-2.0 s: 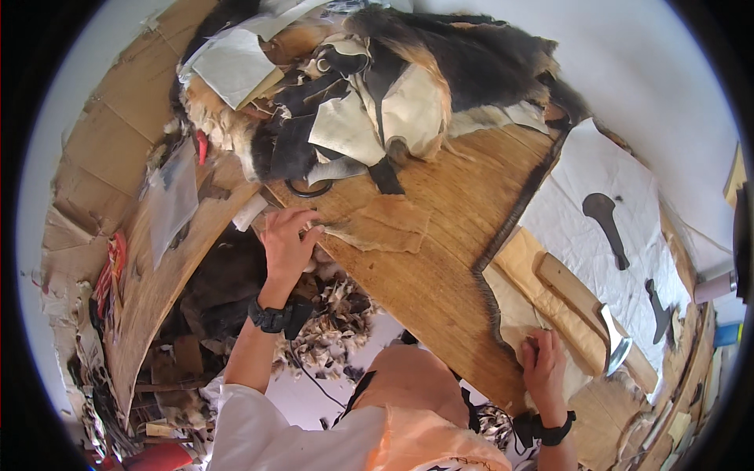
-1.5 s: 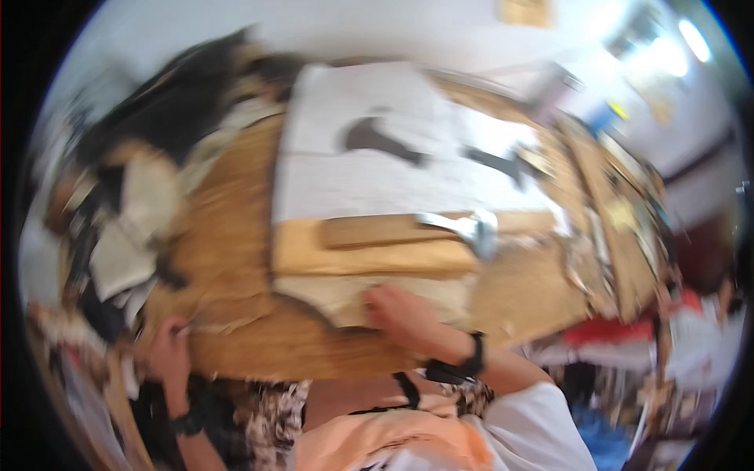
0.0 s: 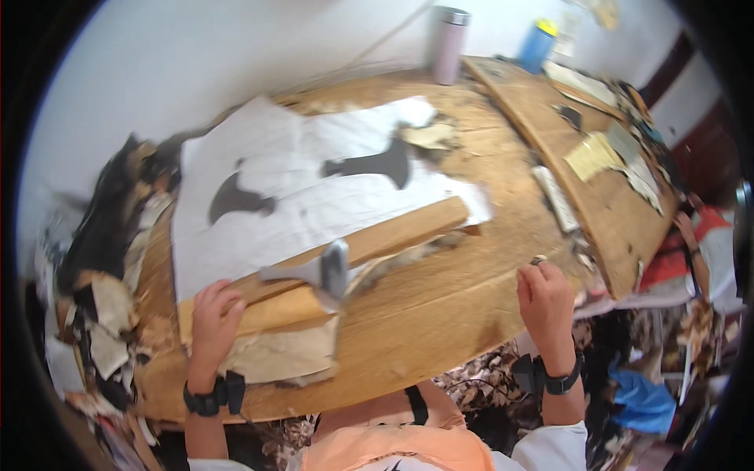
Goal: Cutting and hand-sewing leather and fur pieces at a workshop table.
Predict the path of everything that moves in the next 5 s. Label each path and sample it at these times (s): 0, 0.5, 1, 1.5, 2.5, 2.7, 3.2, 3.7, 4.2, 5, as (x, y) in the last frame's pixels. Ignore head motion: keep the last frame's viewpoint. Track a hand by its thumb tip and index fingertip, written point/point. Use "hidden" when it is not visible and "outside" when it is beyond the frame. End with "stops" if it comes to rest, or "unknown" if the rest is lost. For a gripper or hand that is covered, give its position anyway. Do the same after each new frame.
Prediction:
silver fan-bladed leather knife: (316, 270) (295, 271) (384, 241) (446, 196) (421, 187) (465, 163) (477, 245) (433, 199) (432, 197) (427, 222)
flat wooden slat: (351, 248) (351, 248) (337, 264) (328, 251) (311, 241) (331, 231) stops
tan paper pattern with red print: (277, 313) (276, 314) (289, 312) (265, 315) (327, 261) (390, 155) stops
left hand: (237, 309)/(233, 298) (236, 339)/(234, 330) (298, 334)/(286, 292) (296, 331)/(291, 313) (274, 305)/(267, 313) (280, 281)/(267, 263) (482, 252)/(486, 230) (444, 207)/(444, 215) (451, 210)/(448, 219) (452, 248)/(442, 232)
right hand: (526, 278)/(529, 274) (315, 280)/(309, 268) (397, 252)/(389, 239) (446, 213)/(426, 190) (422, 195)/(410, 180) (456, 175)/(457, 166) (475, 248)/(484, 227) (461, 250)/(463, 241) (460, 252)/(457, 238) (457, 255)/(455, 244)

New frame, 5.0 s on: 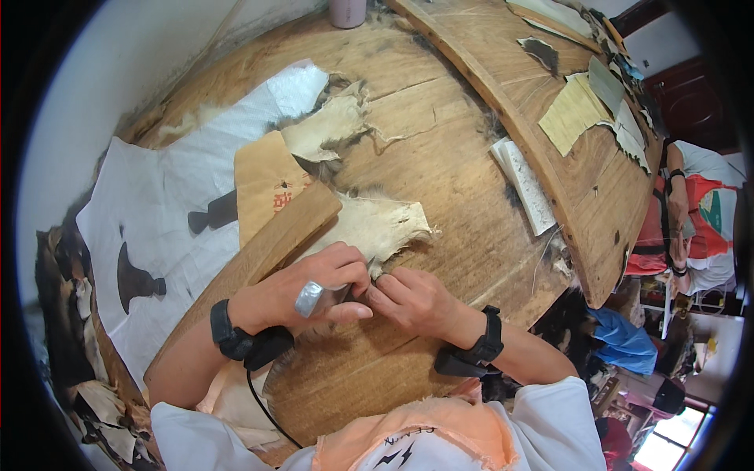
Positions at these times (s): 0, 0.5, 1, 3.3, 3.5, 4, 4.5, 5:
silver fan-bladed leather knife: (324, 298) (312, 315) (314, 316) (430, 187) (457, 202) (451, 307) (457, 185) (451, 172)
cream hide end scrap: (404, 226) (408, 225) (407, 224) (524, 262) (490, 229) hidden hidden hidden
left hand: (367, 317)/(352, 293) (358, 338)/(344, 308) (358, 345)/(345, 305) (431, 235)/(424, 213) (440, 233)/(416, 212) (446, 303)/(432, 285) (372, 323)/(359, 270) (370, 341)/(346, 276)
right hand: (383, 303)/(377, 292) (379, 304)/(368, 288) (379, 304)/(370, 289) (525, 266)/(526, 264) (507, 274)/(508, 265) (488, 307)/(503, 263) (406, 199)/(407, 187) (418, 177)/(419, 160)

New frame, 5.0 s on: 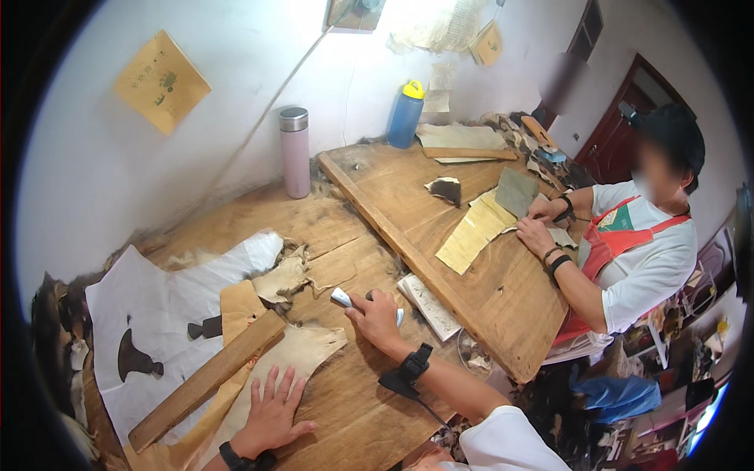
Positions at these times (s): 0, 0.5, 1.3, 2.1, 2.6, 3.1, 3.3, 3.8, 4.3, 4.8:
silver fan-bladed leather knife: (357, 305) (364, 327) (361, 302) (347, 311) stops
small ragged black fur piece with cream backing: (283, 278) (283, 278) (283, 278) (261, 262) (281, 306) (299, 335) (310, 357) (322, 380) (336, 385) (329, 376)
left hand: (319, 428)/(299, 382) (321, 425)/(302, 381) (244, 306)/(243, 298) (243, 267)/(251, 268) (252, 294)/(258, 283) (265, 319)/(262, 315) (284, 378)/(292, 364) (289, 389)/(284, 381) (300, 389)/(297, 388) (292, 376)/(287, 375)
right hand: (349, 312)/(349, 300) (345, 288)/(354, 290) (350, 287)/(358, 276) (339, 260)/(335, 261) (299, 289)/(294, 293) (316, 331)/(311, 316) (352, 346)/(338, 344) (351, 345)/(339, 334) (362, 356)/(367, 352) (360, 338)/(369, 334)

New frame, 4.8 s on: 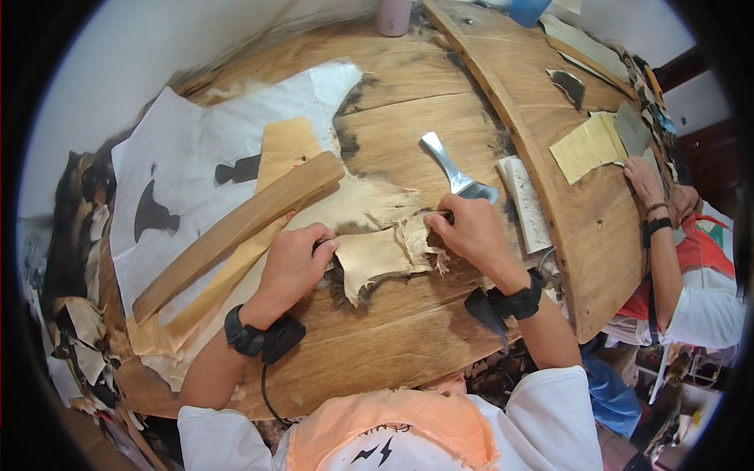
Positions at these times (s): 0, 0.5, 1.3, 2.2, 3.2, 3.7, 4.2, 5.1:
silver fan-bladed leather knife: (457, 177) (451, 175) (579, 272) (506, 297) (499, 288) (496, 258) (490, 226) (518, 205)
small ragged black fur piece with cream backing: (381, 254) (386, 256) (447, 255) (462, 241) (459, 236) (453, 228) (441, 226) (457, 248)
tiny dark fur trimming: hidden hidden hidden hidden (430, 285) (432, 281) (429, 265) (378, 151)
left hand: (334, 244)/(328, 242) (346, 288)/(352, 262) (410, 303)/(417, 268) (424, 307)/(440, 296) (424, 277)/(432, 274) (428, 269)/(436, 268) (425, 253)/(433, 250) (371, 145)/(385, 138)
right hand: (433, 214)/(445, 213) (449, 193)/(467, 178) (543, 211)/(522, 217) (465, 276)/(458, 268) (450, 275)/(453, 265) (452, 256)/(457, 248) (450, 233)/(451, 221) (489, 190)/(471, 186)

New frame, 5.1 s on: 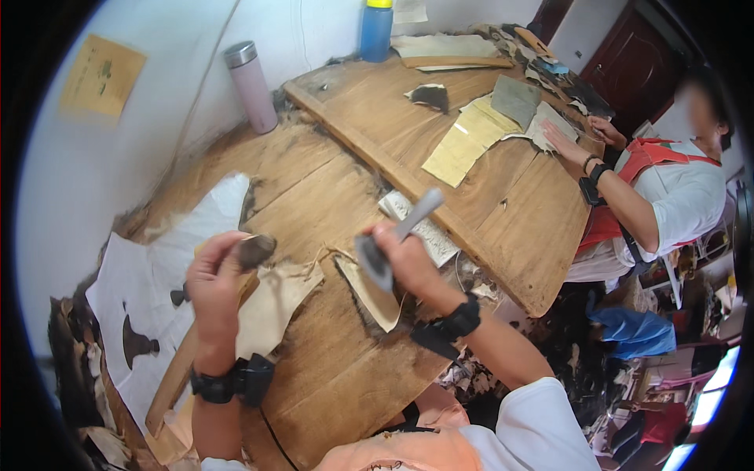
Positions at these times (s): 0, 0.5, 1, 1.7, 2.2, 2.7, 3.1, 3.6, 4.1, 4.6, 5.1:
silver fan-bladed leather knife: (395, 235) (385, 210) (349, 224) (365, 230) stops
small ragged black fur piece with cream backing: (370, 292) (371, 286) (335, 321) (336, 328) (332, 331) (316, 322) (318, 320) (317, 317) stops
needle with pale thread: hidden hidden hidden hidden hidden hidden hidden hidden (464, 266) (491, 286) (488, 284)
left hand: (249, 247)/(257, 238) (382, 338)/(384, 325) (292, 347)/(289, 351) (306, 344)/(303, 357) (308, 353)/(312, 374) (282, 350)/(283, 361) (295, 344)/(281, 339) (292, 346)/(281, 342) (265, 341)/(262, 339) (272, 350)/(270, 349) (293, 356)/(291, 354)
right hand: (373, 233)/(362, 236) (403, 222)/(394, 216) (346, 233)/(346, 215) (353, 290)/(357, 280) (345, 291)/(351, 281) (330, 277)/(340, 269) (333, 274)/(342, 269) (335, 269)/(339, 263) (463, 250)/(464, 246) (498, 283)/(501, 283) (499, 296)/(501, 298)

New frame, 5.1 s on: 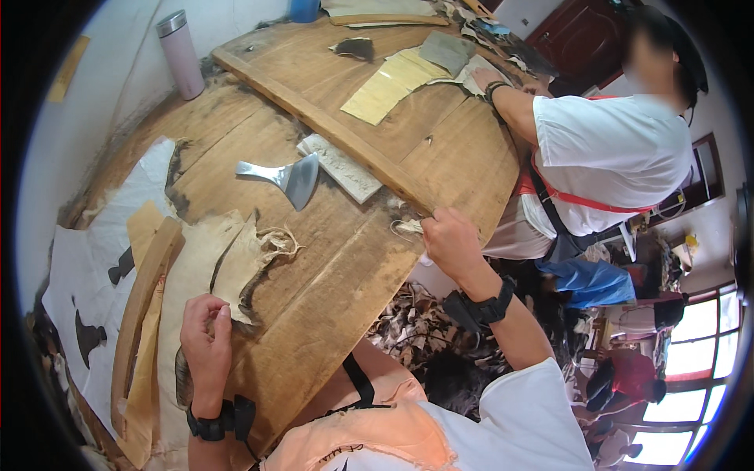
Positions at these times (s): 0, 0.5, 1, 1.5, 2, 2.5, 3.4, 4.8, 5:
small ragged black fur piece with cream backing: (244, 261) (244, 261) (244, 261) (244, 261) (240, 275) (248, 276) (244, 281) (238, 284) (236, 283)
needle with pale thread: (418, 221) (424, 279) (267, 220) (259, 132) (231, 245) (228, 256) (235, 256) (218, 278) (211, 278)
left hand: (221, 313)/(220, 311) (241, 327)/(242, 314) (255, 257)/(292, 253) (225, 302)/(242, 306) (216, 310)/(211, 305) (234, 299)/(217, 295) (225, 305)/(208, 301) (219, 297)/(212, 288) (217, 296)/(212, 290)
right hand: (431, 232)/(433, 234) (439, 280)/(438, 276) (271, 221)/(269, 217) (262, 112)/(261, 112) (244, 234)/(226, 235) (243, 254)/(227, 251) (242, 252)/(236, 246) (229, 277)/(219, 272) (225, 269)/(213, 267)

